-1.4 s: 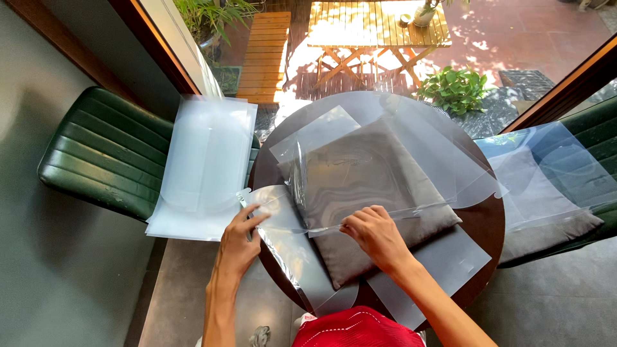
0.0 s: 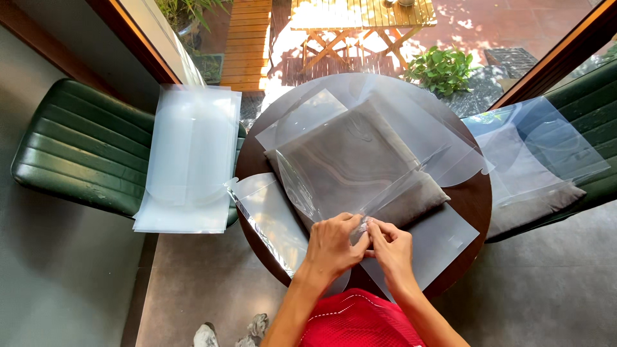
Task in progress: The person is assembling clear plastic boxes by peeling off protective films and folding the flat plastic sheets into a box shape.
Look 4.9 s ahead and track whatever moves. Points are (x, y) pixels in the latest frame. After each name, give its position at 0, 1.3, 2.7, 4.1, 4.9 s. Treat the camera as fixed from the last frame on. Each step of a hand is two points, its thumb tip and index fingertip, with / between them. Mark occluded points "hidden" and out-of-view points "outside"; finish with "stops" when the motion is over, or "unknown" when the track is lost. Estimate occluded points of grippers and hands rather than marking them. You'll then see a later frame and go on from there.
left hand: (366, 228)/(357, 231) (349, 226)/(359, 221) (347, 228)/(354, 233) (354, 215)/(365, 212) (359, 221)/(367, 222)
right hand: (369, 223)/(363, 221) (369, 225)/(363, 218) (366, 221)/(368, 220) (361, 211)/(362, 214) (363, 211)/(375, 213)

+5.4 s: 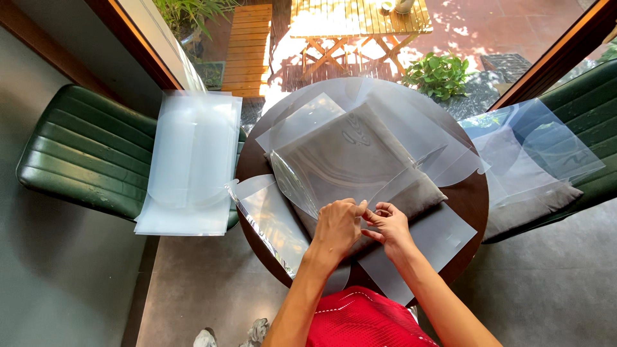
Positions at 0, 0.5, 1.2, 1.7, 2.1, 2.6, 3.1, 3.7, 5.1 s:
clear plastic box sheet: (347, 162) (346, 157) (364, 147) (353, 158) (347, 157) (350, 146) (353, 141) (362, 133) (358, 132)
left hand: (358, 218)/(363, 222) (353, 208)/(360, 194) (381, 185)/(392, 179) (276, 165)/(282, 158) (307, 212)/(303, 208) (317, 195)/(296, 183) (361, 207)/(344, 175) (355, 198)/(348, 176) (370, 190)/(366, 171)
right hand: (361, 207)/(375, 209) (363, 202)/(366, 214) (399, 214)/(373, 216) (436, 161)/(444, 143) (423, 155)/(429, 149) (437, 148)/(441, 137) (430, 158)/(443, 140) (364, 200)/(353, 165) (384, 179)/(374, 162)

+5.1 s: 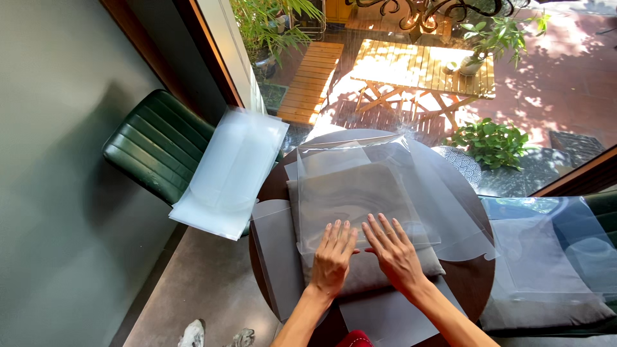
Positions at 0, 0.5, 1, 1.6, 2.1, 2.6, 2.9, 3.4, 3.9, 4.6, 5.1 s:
clear plastic box sheet: (359, 193) (360, 194) (358, 193) (357, 198) (371, 195) (371, 196) (366, 193) stops
left hand: (357, 246)/(356, 229) (356, 247)/(355, 233) (353, 247)/(354, 233) (353, 250)/(354, 232) (306, 222)/(297, 218) (311, 232)/(295, 223) (364, 247)/(330, 230) (347, 270)/(325, 228) (315, 253)/(328, 234) (323, 255)/(324, 234) (321, 256)/(325, 235)
right hand: (372, 240)/(364, 223) (383, 244)/(379, 225) (404, 242)/(396, 226) (414, 250)/(412, 227) (426, 238)/(429, 228) (421, 245)/(430, 225) (443, 193)/(447, 184) (424, 232)/(453, 214) (354, 245)/(332, 231) (373, 243)/(362, 229) (384, 246)/(381, 222)

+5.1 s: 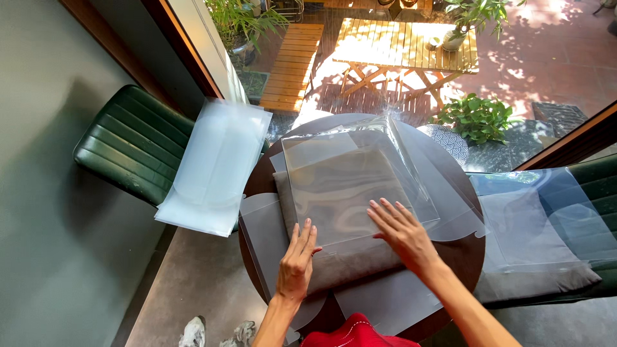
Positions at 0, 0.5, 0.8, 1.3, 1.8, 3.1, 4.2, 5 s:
clear plastic box sheet: (352, 183) (353, 185) (352, 184) (359, 178) (369, 178) (358, 181) (346, 186) (346, 187)
left hand: (313, 248)/(315, 227) (315, 250)/(315, 227) (312, 250)/(316, 227) (304, 217)/(293, 209) (304, 202)/(294, 191) (300, 238)/(314, 216) (324, 257)/(297, 218) (312, 251)/(298, 218)
right hand: (376, 232)/(371, 208) (407, 224)/(402, 201) (425, 221)/(411, 202) (427, 217)/(431, 203) (423, 230)/(418, 213) (326, 229)/(316, 212) (322, 257)/(315, 220) (314, 245)/(305, 228)

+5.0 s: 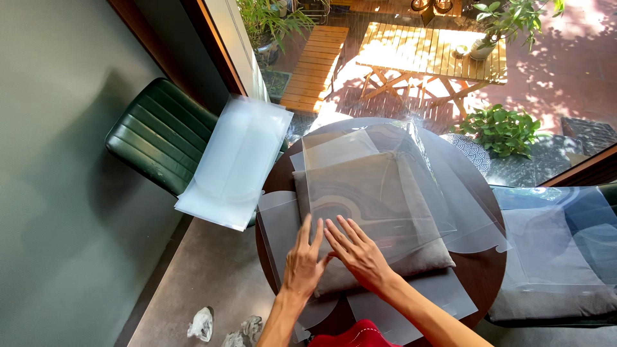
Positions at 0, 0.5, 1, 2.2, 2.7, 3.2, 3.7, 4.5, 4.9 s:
left hand: (329, 252)/(318, 219) (330, 246)/(328, 217) (315, 252)/(320, 226) (314, 250)/(307, 236) (340, 252)/(320, 235) (331, 257)/(324, 251) (322, 248)/(334, 229) stops
right hand: (332, 246)/(324, 229) (340, 243)/(337, 220) (333, 248)/(328, 225) (329, 244)/(324, 227) (346, 246)/(347, 222) (340, 245)/(340, 225) (354, 247)/(353, 219) (379, 232)/(374, 221) (393, 233)/(387, 222)

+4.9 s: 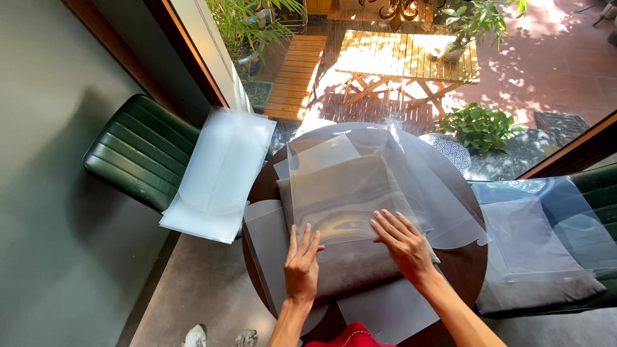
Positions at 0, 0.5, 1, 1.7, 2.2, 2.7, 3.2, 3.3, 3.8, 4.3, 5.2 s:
left hand: (307, 249)/(318, 232) (350, 236)/(357, 219) (352, 234)/(359, 220) (327, 224)/(345, 207) (350, 232)/(324, 227) (331, 223)/(306, 210) (341, 255)/(323, 221) (330, 256)/(328, 224) (311, 248)/(321, 225) (343, 248)/(339, 225) (339, 242)/(340, 226)
right hand: (376, 233)/(369, 222) (373, 234)/(370, 220) (393, 233)/(393, 213) (387, 237)/(385, 223) (434, 159)/(451, 146) (427, 179)/(439, 178) (389, 233)/(400, 209) (357, 250)/(357, 218) (348, 241)/(336, 226) (366, 233)/(360, 217) (408, 236)/(402, 216)

